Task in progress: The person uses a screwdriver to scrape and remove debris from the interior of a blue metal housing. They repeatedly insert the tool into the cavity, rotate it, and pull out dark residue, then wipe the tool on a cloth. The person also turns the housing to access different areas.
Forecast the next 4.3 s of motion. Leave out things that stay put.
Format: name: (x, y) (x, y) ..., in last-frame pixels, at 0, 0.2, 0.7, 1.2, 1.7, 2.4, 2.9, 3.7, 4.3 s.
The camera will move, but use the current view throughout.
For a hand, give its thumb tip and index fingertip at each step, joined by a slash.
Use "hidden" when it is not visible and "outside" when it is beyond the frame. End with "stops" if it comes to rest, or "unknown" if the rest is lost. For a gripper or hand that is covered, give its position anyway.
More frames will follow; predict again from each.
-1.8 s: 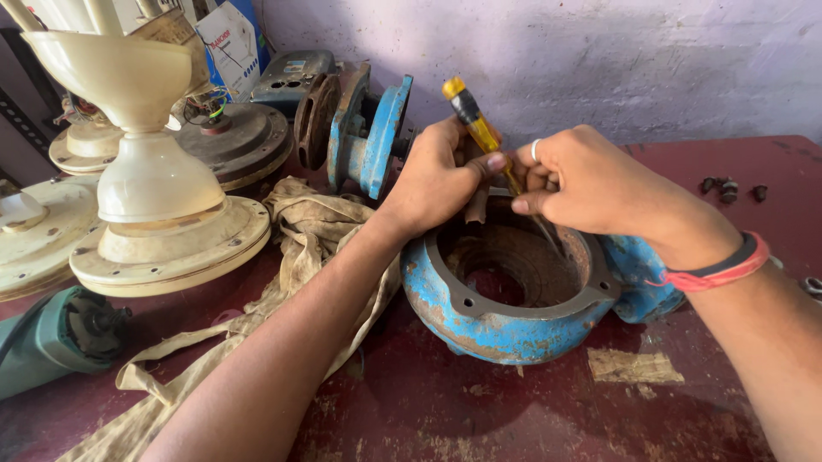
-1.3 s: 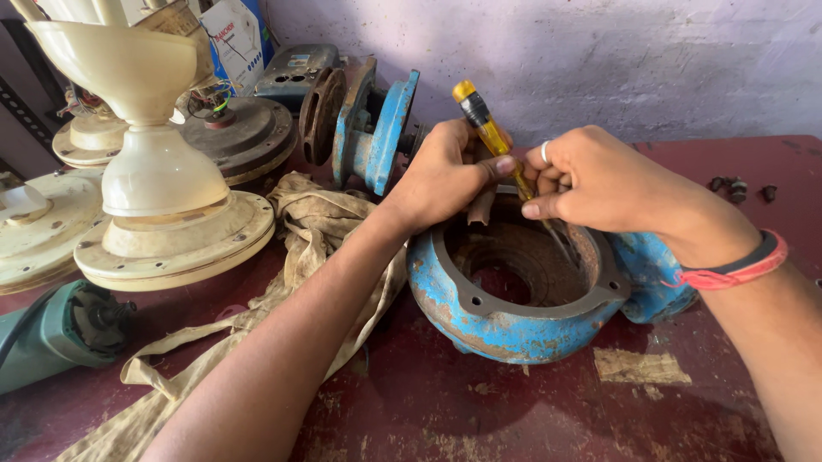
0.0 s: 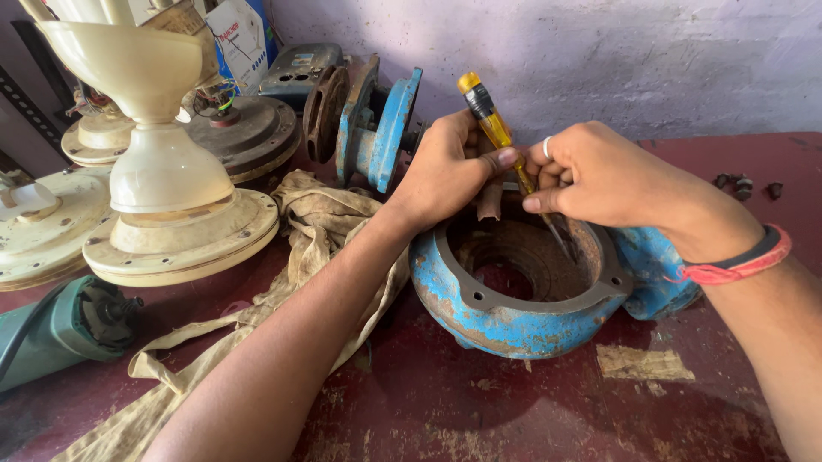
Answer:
yellow-handled screwdriver: (518, 163) (512, 150) (513, 157) (512, 166) (513, 167) (515, 160) (515, 159) (501, 193) (498, 245)
folded brown sandpaper piece: (489, 200) (491, 193) (489, 198) (482, 202) (480, 202) (489, 202) (480, 198) (429, 207) (384, 245)
left hand: (512, 149)/(502, 139) (508, 144)/(498, 133) (510, 146)/(498, 135) (507, 153)/(500, 146) (511, 154)/(506, 150) (511, 148)/(503, 144) (513, 142)/(509, 138) (499, 209)/(499, 185) (449, 257)/(464, 242)
right hand: (521, 202)/(529, 192) (527, 193)/(532, 182) (522, 198)/(530, 189) (522, 203)/(536, 195) (520, 206)/(536, 196) (524, 202)/(536, 192) (522, 201)/(533, 193) (524, 231)/(514, 219) (534, 263)/(525, 251)

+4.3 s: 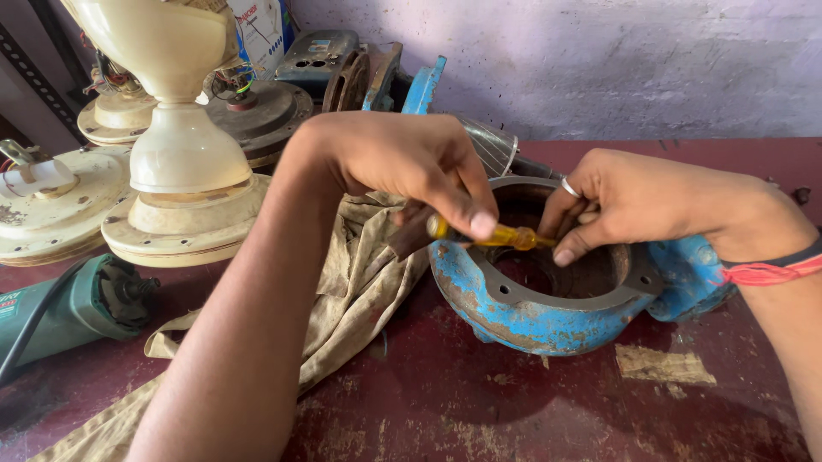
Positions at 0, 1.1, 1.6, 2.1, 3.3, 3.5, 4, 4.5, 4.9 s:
yellow-handled screwdriver: (524, 239) (531, 236) (535, 247) (520, 235) (543, 137) (530, 134) (524, 129) stops
folded brown sandpaper piece: (411, 234) (480, 193) (481, 204) (453, 184) (516, 122) (502, 119) (497, 116) (498, 112) (488, 111)
left hand: (480, 247)/(491, 235) (487, 248)/(497, 227) (488, 261)/(493, 239) (477, 245)/(473, 222) (572, 119)/(563, 111) (557, 106)/(540, 103) (555, 101)/(539, 105) (545, 92)/(537, 104) (533, 92)/(527, 99)
right hand: (558, 260)/(548, 247) (548, 253)/(528, 238) (552, 261)/(529, 238) (540, 254)/(519, 229) (550, 193)/(554, 184) (543, 204)/(551, 174) (538, 217)/(551, 199) (538, 236)/(546, 220) (542, 234)/(549, 218)

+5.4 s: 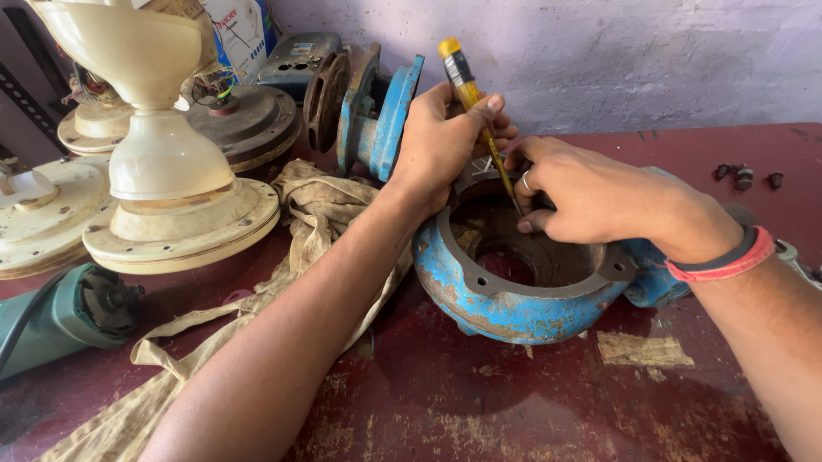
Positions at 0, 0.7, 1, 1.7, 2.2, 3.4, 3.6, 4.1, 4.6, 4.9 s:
right hand: (520, 231)/(528, 211) (519, 230)/(526, 211) (520, 229)/(521, 210) (525, 232)/(525, 211) (517, 223)/(526, 209) (513, 220)/(522, 207) (515, 218)/(521, 206) (517, 221)/(525, 209) (524, 219)/(536, 211) (531, 218)/(539, 209)

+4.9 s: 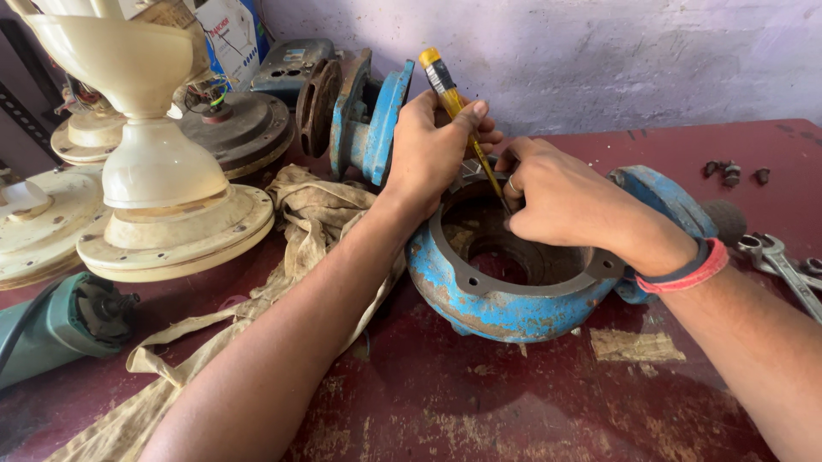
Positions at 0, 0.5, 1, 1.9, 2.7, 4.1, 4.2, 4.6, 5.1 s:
folded brown sandpaper piece: (442, 118) (446, 121) (444, 117) (449, 126) (460, 126) (447, 116) stops
left hand: (480, 103)/(479, 108) (487, 107)/(484, 113) (484, 104)/(482, 113) (486, 108)/(485, 123) (502, 116)/(499, 125) (479, 103)/(483, 105) (479, 105)/(480, 111) (484, 112)/(483, 122) (484, 107)/(481, 119)
right hand: (520, 220)/(528, 211) (520, 217)/(531, 208) (518, 220)/(528, 210) (520, 217)/(533, 210) (504, 220)/(515, 208) (498, 222)/(520, 209) (500, 223)/(520, 208) stops

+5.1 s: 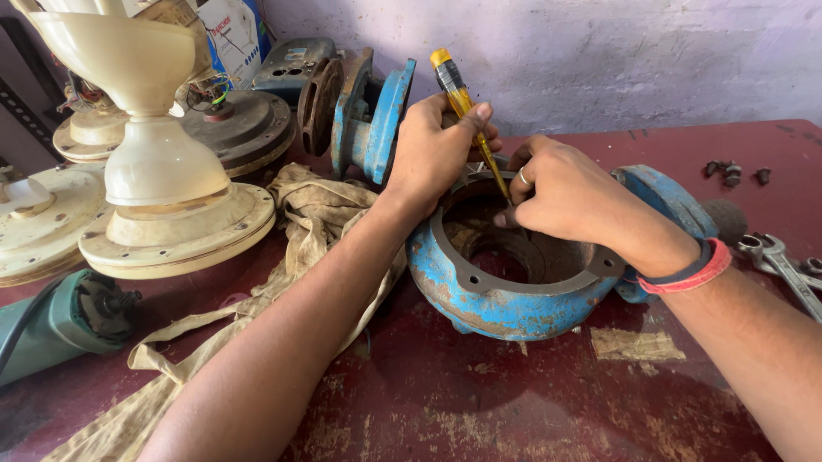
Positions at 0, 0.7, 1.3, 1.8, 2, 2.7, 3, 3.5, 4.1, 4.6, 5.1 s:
yellow-handled screwdriver: (484, 146) (491, 151) (493, 147) (497, 157) (496, 148) (621, 1) (609, 13) (598, 21) (592, 23) stops
folded brown sandpaper piece: (450, 119) (456, 123) (455, 121) (459, 131) (457, 123) (503, 114) (536, 210) hidden hidden hidden hidden
left hand: (486, 105)/(484, 117) (492, 113)/(485, 117) (493, 108)/(487, 111) (498, 119)/(490, 128) (498, 116)/(488, 123) (504, 110)/(502, 97) (531, 210)/(551, 210) (510, 231)/(511, 231) (514, 248)/(516, 247) (511, 231)/(511, 228) (520, 256)/(522, 248)
right hand: (507, 224)/(528, 212) (496, 224)/(529, 209) (498, 196)/(509, 189) (504, 204)/(519, 195) (503, 200)/(518, 194) (626, 49)/(604, 80) (625, 51)/(605, 85) (621, 52)/(600, 85) stops

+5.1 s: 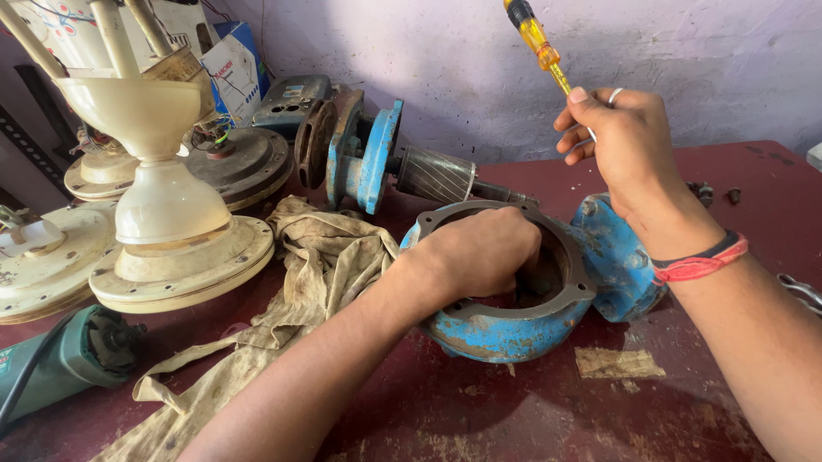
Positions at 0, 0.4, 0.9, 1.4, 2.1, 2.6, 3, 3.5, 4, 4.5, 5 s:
yellow-handled screwdriver: (552, 65) (552, 66) (550, 66) (555, 67) (550, 67) (547, 69) (544, 71) (535, 80) stops
left hand: (501, 276)/(504, 269) (503, 252)/(501, 251) (505, 269)/(508, 265) (499, 253)/(502, 250) (502, 260)/(505, 254) (492, 249)/(500, 247) (495, 259)/(507, 259) (498, 258)/(505, 249) (502, 264)/(509, 260) (495, 255)/(501, 248) (504, 269)/(511, 267)
right hand: (577, 90)/(563, 118) (576, 92)/(563, 119) (576, 93)/(563, 120) (578, 92)/(564, 120) (574, 91)/(562, 118) (572, 93)/(561, 118) (569, 95)/(556, 122) (564, 106)/(557, 126) stops

